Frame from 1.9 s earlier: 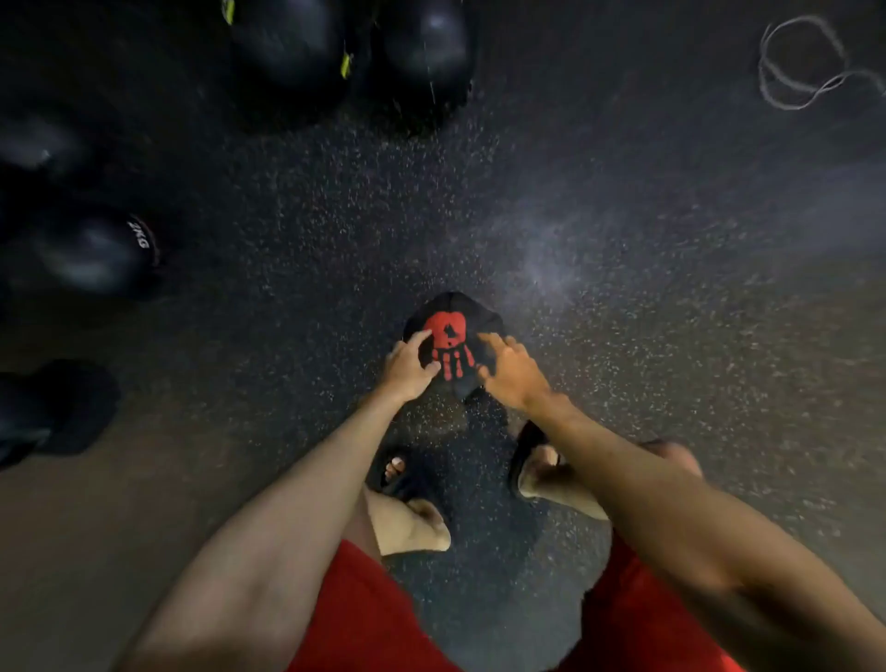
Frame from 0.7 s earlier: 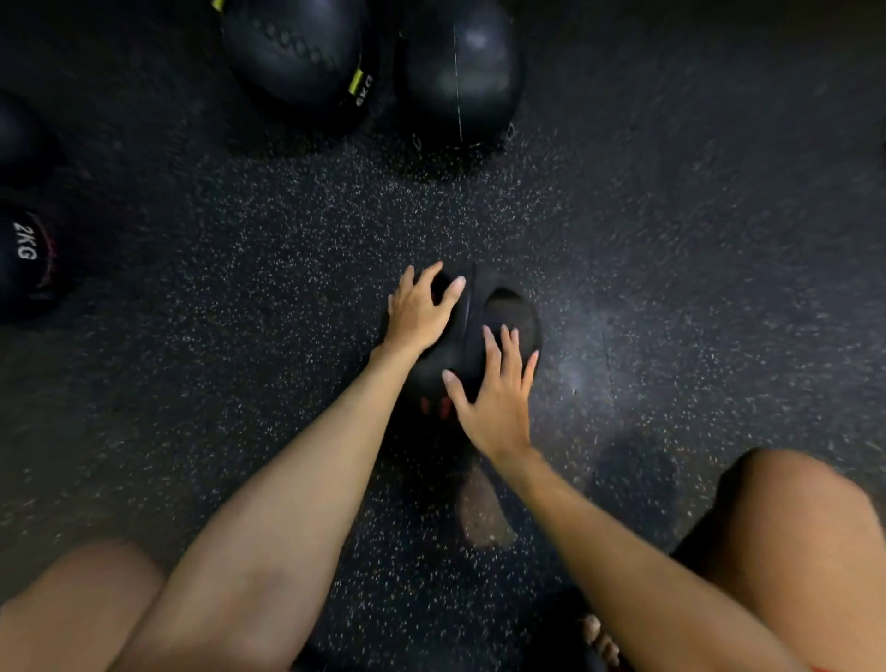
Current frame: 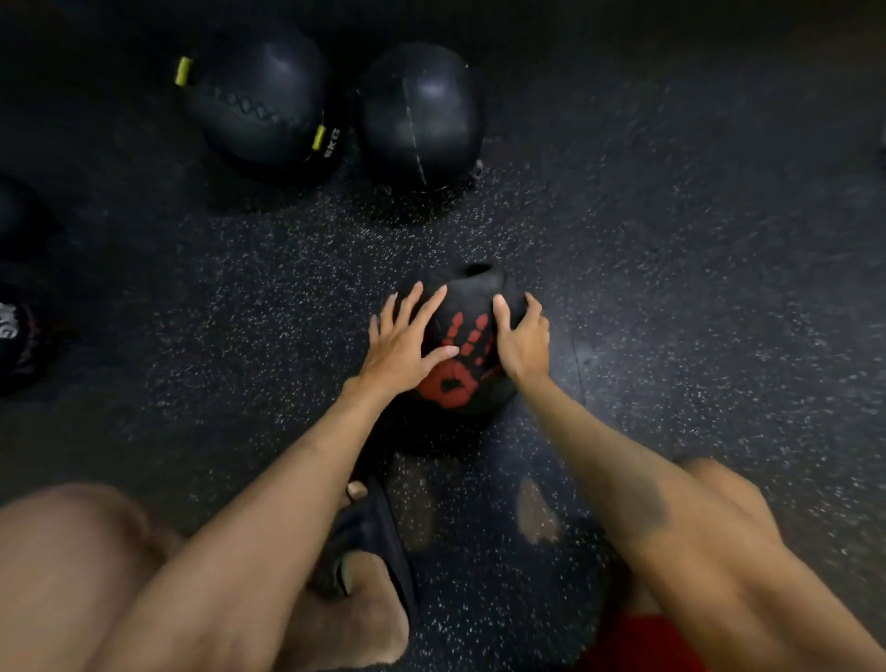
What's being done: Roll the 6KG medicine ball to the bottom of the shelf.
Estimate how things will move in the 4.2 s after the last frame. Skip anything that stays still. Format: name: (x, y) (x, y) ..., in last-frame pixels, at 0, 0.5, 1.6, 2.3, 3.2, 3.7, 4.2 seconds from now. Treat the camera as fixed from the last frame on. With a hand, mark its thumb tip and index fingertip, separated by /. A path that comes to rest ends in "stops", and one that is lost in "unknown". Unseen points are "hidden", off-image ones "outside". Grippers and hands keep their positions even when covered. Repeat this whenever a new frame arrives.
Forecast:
6KG medicine ball with red handprint: (460, 339) (490, 269) (562, 194) (586, 124) (575, 71) (571, 38) (571, 19)
left hand: (458, 343)/(442, 285) (502, 231)/(490, 207) (534, 220)/(531, 166) (573, 91)/(541, 100) (577, 14)/(561, 40) outside/(549, 14) outside
right hand: (496, 303)/(526, 300) (505, 274)/(553, 256) (620, 172)/(635, 174) (602, 131)/(635, 116) (585, 37)/(601, 36) outside/(595, 6) outside

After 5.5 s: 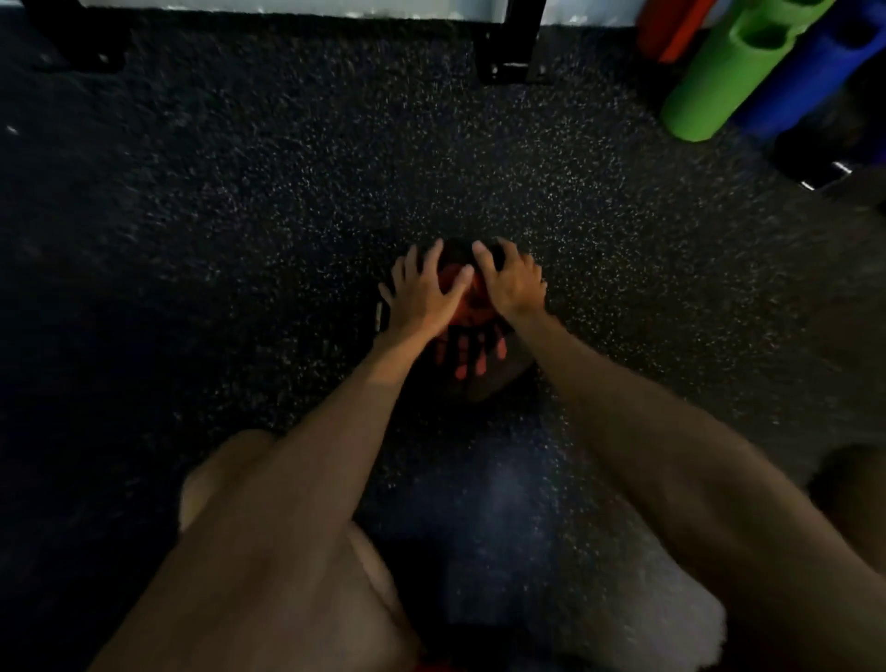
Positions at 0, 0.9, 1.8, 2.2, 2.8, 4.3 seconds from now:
6KG medicine ball with red handprint: (460, 319) (453, 221) (450, 159) (453, 138) (495, 121) (465, 148)
left hand: (468, 272)/(441, 249) (442, 163)/(419, 135) (470, 57)/(425, 68) (461, 45)/(434, 31) (506, 78)/(494, 18) (458, 59)/(444, 64)
right hand: (479, 247)/(497, 246) (486, 177)/(506, 167) (505, 81)/(519, 74) (507, 46)/(526, 47) (556, 68)/(568, 67) (537, 49)/(546, 70)

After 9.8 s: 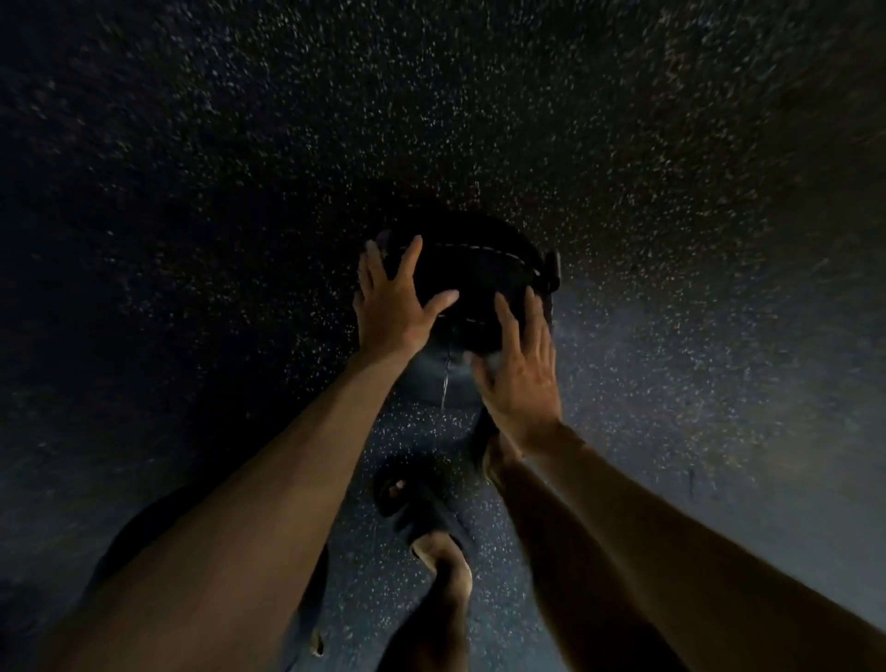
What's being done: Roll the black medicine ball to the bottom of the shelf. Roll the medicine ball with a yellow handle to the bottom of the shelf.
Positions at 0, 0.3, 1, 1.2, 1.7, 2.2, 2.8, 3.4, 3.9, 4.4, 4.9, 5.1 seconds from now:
black stitched medicine ball: (460, 305) (457, 264) (424, 110) (423, 63) outside outside outside stops
large medicine ball with yellow handles: (159, 547) (159, 547) (159, 547) (159, 547) (159, 547) (159, 547) (159, 547) (159, 547) (159, 547) (159, 547) (159, 547) (230, 562)
left hand: (452, 289)/(411, 239) (445, 246)/(398, 213) (395, 16)/(348, 2) (389, 9)/outside outside outside outside unknown
right hand: (469, 349)/(502, 296) (460, 269)/(495, 201) (427, 161)/(481, 87) (431, 57)/outside outside outside outside unknown

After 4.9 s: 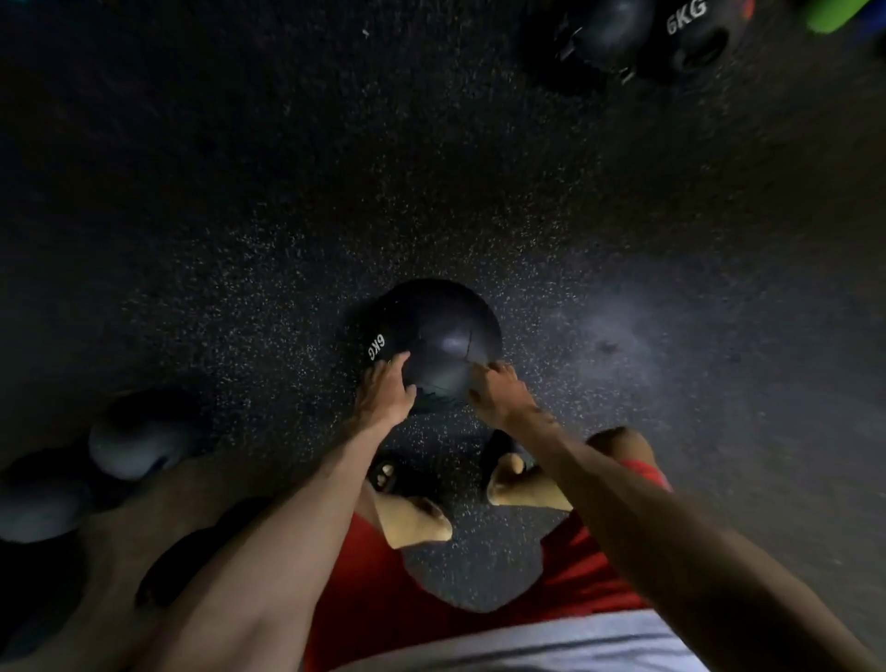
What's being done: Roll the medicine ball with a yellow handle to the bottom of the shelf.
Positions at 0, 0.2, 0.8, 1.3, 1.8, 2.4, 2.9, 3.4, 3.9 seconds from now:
large medicine ball with yellow handles: (435, 344) (436, 340) (441, 295) (446, 254) (447, 234) (441, 190) (454, 162) (459, 134) (472, 95)
left hand: (411, 384)/(404, 349) (417, 367)/(406, 333) (432, 286)/(415, 264) (436, 209)/(422, 199) (435, 221)/(420, 202) (434, 127)/(423, 127) (453, 93)/(452, 98) (451, 111)/(441, 95) (453, 38)/(450, 41)
right hand: (466, 390)/(473, 366) (442, 382)/(456, 349) (449, 239)/(464, 234) (463, 228)/(473, 212) (471, 184)/(473, 179) (448, 170)/(469, 156) (467, 125)/(489, 118) (494, 73)/(502, 83) (490, 84)/(505, 69)

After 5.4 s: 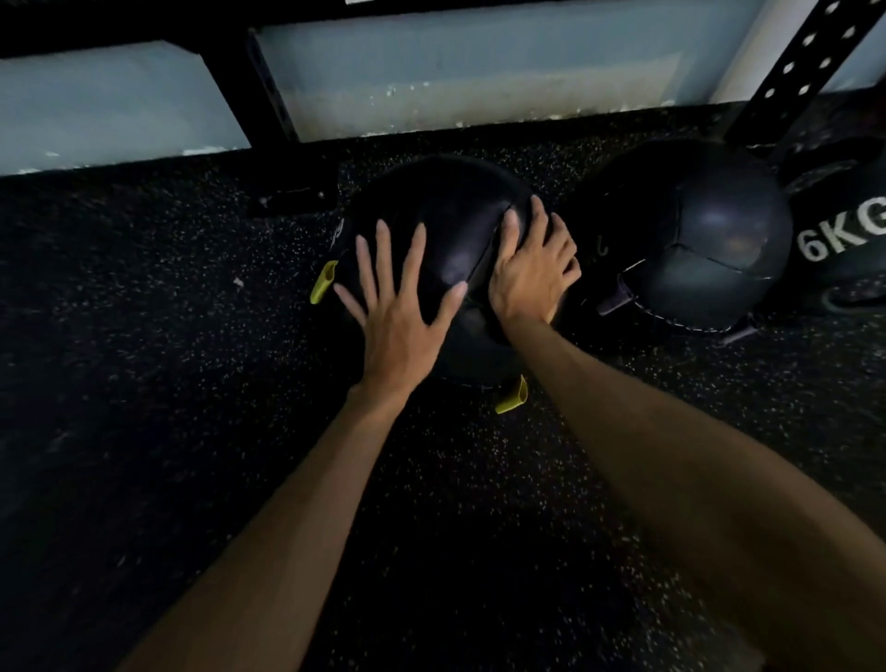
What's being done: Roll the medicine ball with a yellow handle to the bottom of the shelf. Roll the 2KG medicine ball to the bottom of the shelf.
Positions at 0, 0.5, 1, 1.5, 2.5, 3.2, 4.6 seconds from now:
left hand: (463, 281)/(423, 226) (473, 285)/(440, 210) (348, 355)/(347, 317) unknown
right hand: (515, 219)/(538, 205) (526, 236)/(545, 212) (503, 439)/(488, 455) unknown

